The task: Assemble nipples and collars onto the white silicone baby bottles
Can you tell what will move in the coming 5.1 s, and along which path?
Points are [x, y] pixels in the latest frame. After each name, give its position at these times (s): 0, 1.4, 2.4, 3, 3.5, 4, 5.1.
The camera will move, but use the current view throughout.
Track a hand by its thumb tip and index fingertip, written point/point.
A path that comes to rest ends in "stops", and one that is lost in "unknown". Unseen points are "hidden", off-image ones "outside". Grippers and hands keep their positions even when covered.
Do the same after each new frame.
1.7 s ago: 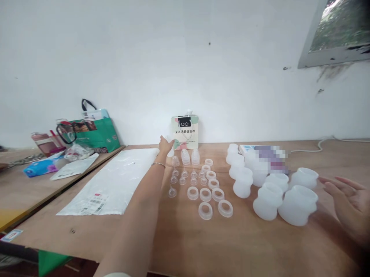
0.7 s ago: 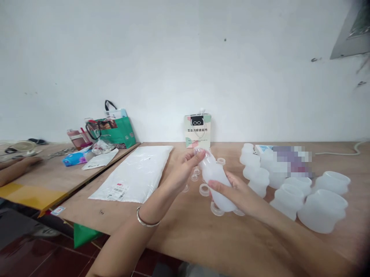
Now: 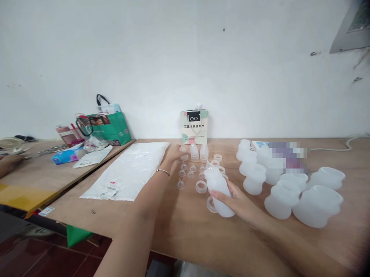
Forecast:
white silicone baby bottle: [220, 192] [216, 192] [217, 192] [233, 180] [230, 183] [230, 184] hidden
translucent screw collar: [210, 169] [209, 170] [211, 170] [199, 197] [199, 202] stops
clear silicone nipple: [208, 163] [207, 163] [208, 163] [198, 193] [195, 191] [193, 190] [193, 183]
left hand: [189, 149]/[183, 144] [206, 169]/[209, 156] [206, 169]/[209, 157] [200, 201]/[203, 195] [207, 213]/[196, 201] [198, 194]/[195, 191] [193, 185]/[197, 181]
right hand: [212, 190]/[211, 185] [214, 184]/[209, 179] [214, 184]/[209, 178] [232, 175]/[227, 172] [229, 178]/[224, 172] [227, 179]/[223, 171] unknown

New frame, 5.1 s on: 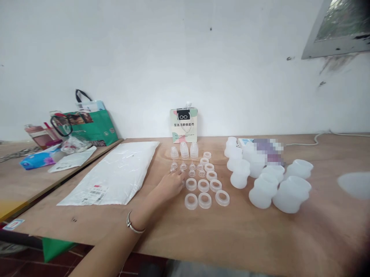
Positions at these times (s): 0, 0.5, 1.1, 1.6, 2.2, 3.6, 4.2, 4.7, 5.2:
translucent screw collar: [191, 201] [191, 201] [191, 201] [204, 172] [206, 174] [202, 182] [199, 181] [204, 182] [202, 181]
clear silicone nipple: [171, 183] [171, 183] [171, 183] [170, 177] [192, 168] [201, 181] [199, 180] [204, 181] [202, 181]
left hand: [183, 183]/[187, 179] [183, 186]/[184, 180] [171, 180]/[173, 173] [170, 181]/[169, 176] [196, 175]/[197, 168] [210, 195]/[207, 174] [205, 186]/[205, 175] [210, 193]/[208, 174] [209, 193]/[205, 174]

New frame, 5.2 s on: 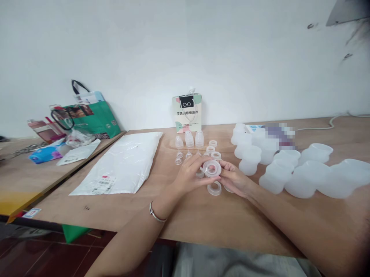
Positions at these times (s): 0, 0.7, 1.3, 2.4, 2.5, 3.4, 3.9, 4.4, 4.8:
white silicone baby bottle: [345, 179] [345, 179] [345, 179] [345, 179] [345, 179] [345, 179] [290, 170] [254, 163] [212, 163]
translucent screw collar: [212, 168] [213, 170] [213, 173] [209, 165] [209, 166] [207, 161] [203, 157] [196, 152] [192, 148]
clear silicone nipple: [212, 168] [213, 169] [213, 172] [212, 163] [212, 164] [208, 158] [203, 153] [196, 150] [189, 146]
left hand: [218, 180]/[213, 162] [222, 179]/[215, 164] [222, 182]/[213, 165] [214, 174]/[211, 160] [214, 175]/[212, 162] [211, 167]/[208, 155] [207, 161]/[204, 149] [200, 152]/[202, 150] [191, 148]/[194, 148]
right hand: [214, 169]/[213, 168] [212, 171]/[210, 169] [211, 169]/[213, 170] [218, 161]/[220, 158] [217, 161]/[219, 158] unknown

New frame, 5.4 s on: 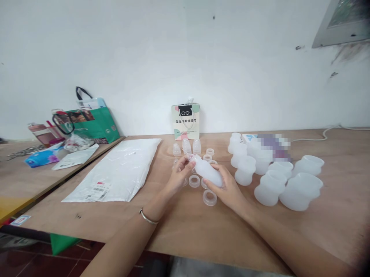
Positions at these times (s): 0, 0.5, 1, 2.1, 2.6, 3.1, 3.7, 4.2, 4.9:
white silicone baby bottle: [209, 173] [208, 174] [208, 178] [204, 178] [205, 178] [206, 186] [207, 187] [208, 192] [207, 186]
translucent screw collar: [194, 160] [193, 161] [201, 159] [201, 160] [200, 161] [205, 167] [203, 168] [203, 172] [205, 168]
clear silicone nipple: [190, 157] [189, 157] [200, 153] [200, 156] [199, 156] [205, 161] [201, 163] [202, 166] [205, 162]
left hand: [194, 162]/[196, 158] [195, 164]/[198, 158] [190, 159]/[193, 150] [190, 158]/[195, 153] [193, 162]/[194, 158] [205, 171]/[206, 165] [204, 170]/[207, 166] [204, 172]/[212, 167] [178, 146]/[173, 141]
right hand: [207, 180]/[209, 167] [207, 180]/[207, 170] [210, 179]/[202, 170] stops

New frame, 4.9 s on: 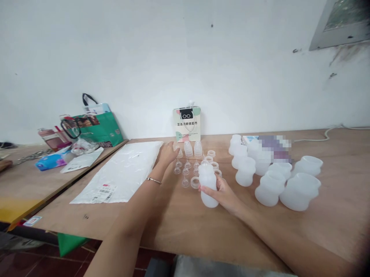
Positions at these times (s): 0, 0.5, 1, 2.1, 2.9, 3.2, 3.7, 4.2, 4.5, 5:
white silicone baby bottle: [208, 187] [208, 187] [208, 189] [212, 183] [194, 162] [165, 145] [166, 147] stops
clear domed bottle cap: [178, 149] [179, 139] [199, 160] [210, 159] [187, 144] [162, 134] [164, 138] stops
translucent screw collar: [206, 169] [206, 169] [205, 170] [211, 165] [188, 149] [163, 138] [164, 142] stops
clear silicone nipple: [185, 182] [185, 182] [185, 182] [185, 182] [185, 182] [185, 182] [185, 182] [185, 182] [185, 182] [183, 157]
clear silicone nipple: [205, 164] [205, 164] [204, 165] [210, 159] [187, 144] [162, 135] [164, 139] stops
translucent screw collar: [210, 200] [210, 200] [210, 200] [210, 200] [210, 200] [210, 200] [210, 200] [211, 198] [210, 197] [200, 170]
left hand: [180, 148]/[175, 143] [181, 142]/[180, 136] [202, 166]/[204, 156] [207, 171]/[210, 157] [193, 161]/[192, 151] [169, 147]/[164, 141] [170, 148]/[163, 143] [189, 177]/[186, 172] [185, 183]/[187, 181] [184, 157]/[189, 154]
right hand: [201, 187]/[201, 176] [201, 186]/[201, 175] [199, 187]/[200, 174] [203, 180]/[204, 169] [208, 178]/[204, 166] [210, 175]/[204, 169] [214, 172]/[208, 171] [207, 202]/[211, 194] [210, 201]/[208, 194] [207, 168]/[202, 168]

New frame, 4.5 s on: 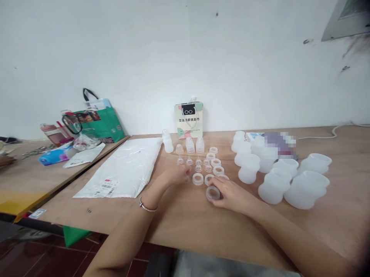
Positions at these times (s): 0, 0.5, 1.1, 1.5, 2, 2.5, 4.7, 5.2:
clear silicone nipple: [187, 178] [186, 153] [205, 163] [206, 165] [208, 167] [205, 171] [198, 163] [198, 161]
translucent screw collar: [213, 193] [204, 167] [207, 164] [208, 165] [208, 167] [205, 172] [198, 167] [198, 164]
left hand: [187, 179]/[189, 177] [187, 153]/[191, 150] [205, 168]/[208, 164] [208, 173]/[209, 166] [209, 175]/[206, 161] [210, 178]/[203, 169] [202, 172]/[200, 165] [201, 169]/[198, 162]
right hand: [212, 198]/[210, 190] [210, 165]/[205, 164] [213, 162]/[212, 161] [213, 163]/[210, 163] [210, 169]/[210, 164] [207, 174]/[206, 169] unknown

